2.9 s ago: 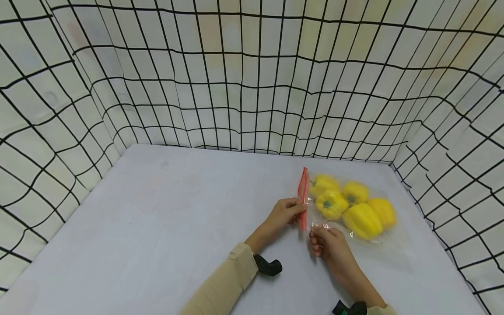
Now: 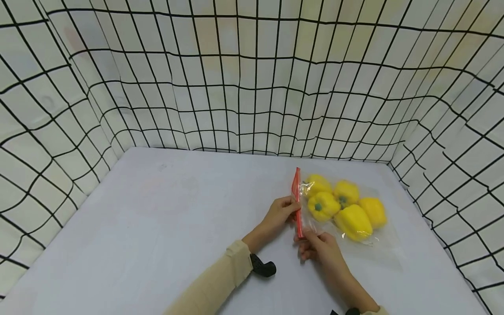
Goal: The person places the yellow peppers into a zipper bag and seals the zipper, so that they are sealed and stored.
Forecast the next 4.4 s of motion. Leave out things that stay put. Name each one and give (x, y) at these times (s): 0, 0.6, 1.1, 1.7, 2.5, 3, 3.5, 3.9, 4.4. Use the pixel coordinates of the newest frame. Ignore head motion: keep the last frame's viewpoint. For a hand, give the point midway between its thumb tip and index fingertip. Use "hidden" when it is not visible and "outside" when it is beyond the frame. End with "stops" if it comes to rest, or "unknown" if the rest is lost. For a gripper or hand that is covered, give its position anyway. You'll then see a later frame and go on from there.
right hand: (289, 231) (286, 235) (286, 234) (283, 238) (283, 240) (283, 241) stops

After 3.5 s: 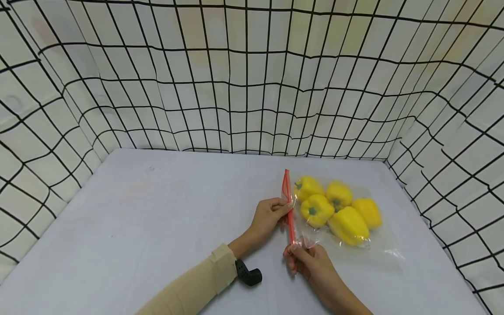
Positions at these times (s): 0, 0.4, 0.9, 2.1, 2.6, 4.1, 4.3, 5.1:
clear zipper bag of yellow peppers: (333, 214) (332, 213) (332, 214) (324, 212) (323, 213) (317, 214) (316, 214) (313, 214)
left hand: (283, 207) (282, 206) (281, 207) (272, 198) (271, 197) (261, 191) (259, 190) (253, 185)
right hand: (277, 247) (275, 248) (278, 250) (278, 251) (281, 254) (284, 256) stops

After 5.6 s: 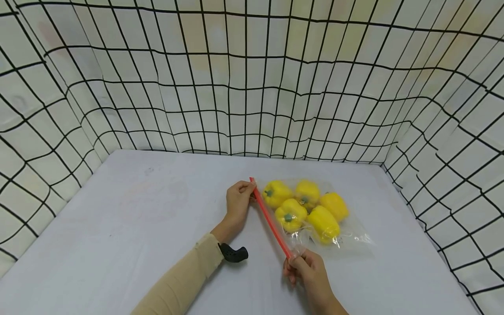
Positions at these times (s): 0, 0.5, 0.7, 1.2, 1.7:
right hand: (277, 260) (278, 261) (278, 262) (276, 263) (263, 266)

